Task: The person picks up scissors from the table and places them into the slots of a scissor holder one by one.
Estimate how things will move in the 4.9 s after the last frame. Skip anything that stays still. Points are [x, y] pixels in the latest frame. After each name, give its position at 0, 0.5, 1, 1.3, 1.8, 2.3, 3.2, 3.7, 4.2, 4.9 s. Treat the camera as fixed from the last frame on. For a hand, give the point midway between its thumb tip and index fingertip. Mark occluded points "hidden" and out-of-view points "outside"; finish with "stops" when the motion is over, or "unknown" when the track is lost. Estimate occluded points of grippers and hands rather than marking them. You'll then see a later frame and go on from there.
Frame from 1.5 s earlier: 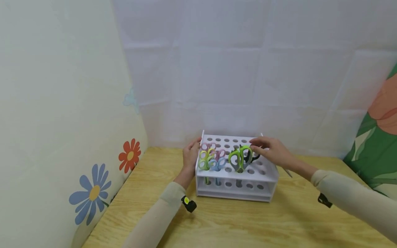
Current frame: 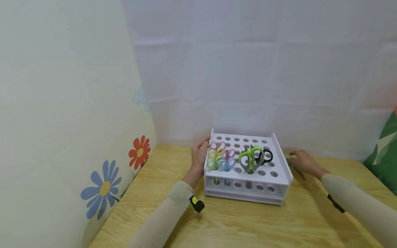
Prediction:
small teal-handled scissors: [296, 169] [295, 168] [296, 169] [295, 167] [294, 169] [298, 167] [300, 142] [282, 159] [276, 170] [275, 177]
right hand: [282, 158] [282, 162] [282, 163] [282, 163] [280, 163] [282, 157] [287, 130] [271, 147] [265, 161] [264, 169]

